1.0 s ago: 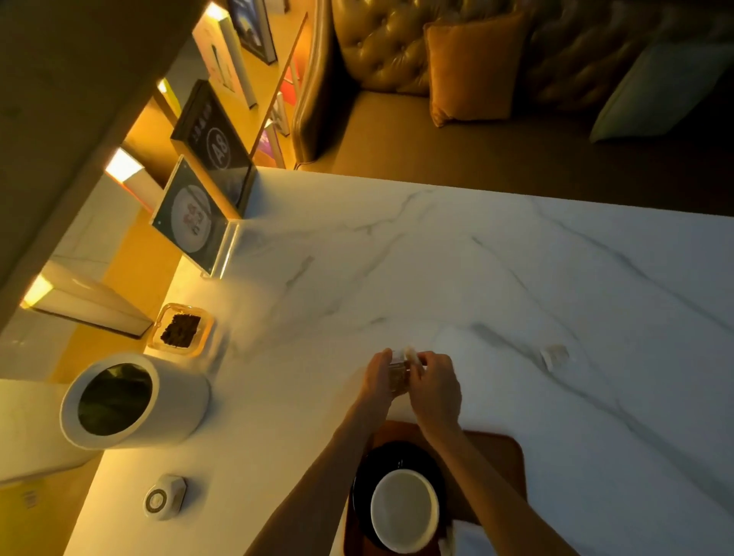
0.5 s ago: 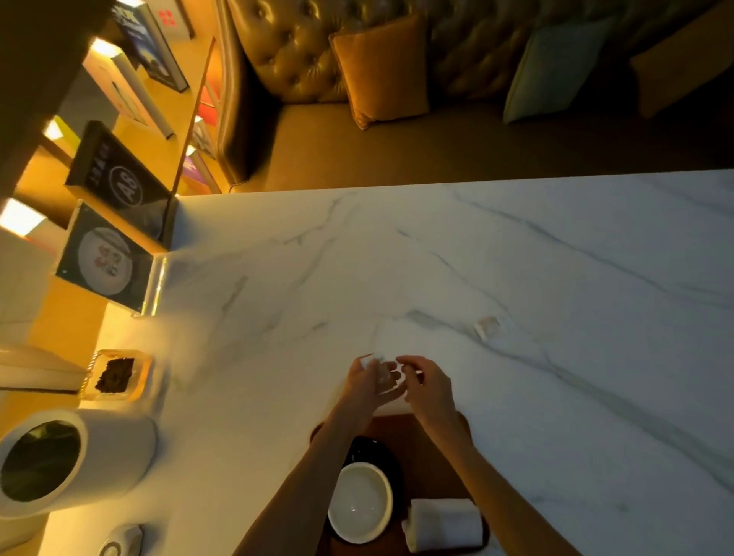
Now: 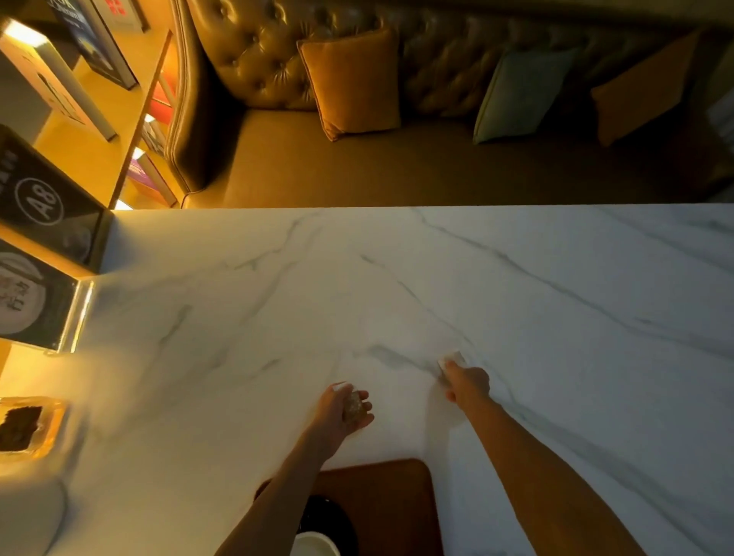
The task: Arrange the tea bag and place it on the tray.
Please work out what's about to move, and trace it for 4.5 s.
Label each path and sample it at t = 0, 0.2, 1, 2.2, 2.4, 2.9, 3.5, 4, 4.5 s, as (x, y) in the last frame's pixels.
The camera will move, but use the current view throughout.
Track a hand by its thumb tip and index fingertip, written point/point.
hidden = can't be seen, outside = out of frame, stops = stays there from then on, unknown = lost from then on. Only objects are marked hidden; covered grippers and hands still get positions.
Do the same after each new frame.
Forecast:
stack of tea bags: (350, 402) (339, 408) (320, 442) outside outside outside outside (371, 532) (397, 496)
left hand: (354, 390)/(357, 391) (338, 391)/(345, 395) (335, 430)/(337, 428) outside outside outside outside (347, 517)/(352, 505) (378, 485)/(374, 479)
right hand: (444, 360)/(456, 383) (444, 361)/(461, 376) (325, 456)/(328, 453) outside outside outside outside (390, 532)/(387, 515) (419, 493)/(416, 477)

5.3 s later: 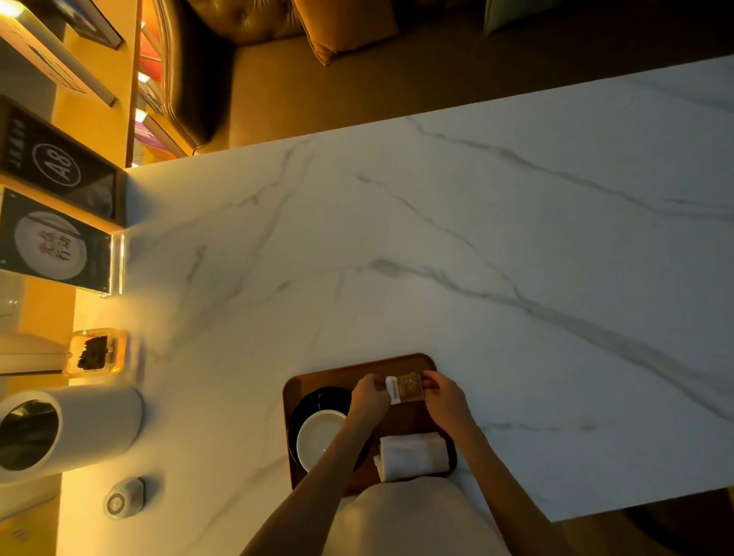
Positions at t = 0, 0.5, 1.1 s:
left hand: (386, 391)/(388, 382) (385, 388)/(382, 365) (386, 389)/(384, 370)
right hand: (429, 386)/(425, 371) (421, 392)/(413, 361) (419, 394)/(415, 365)

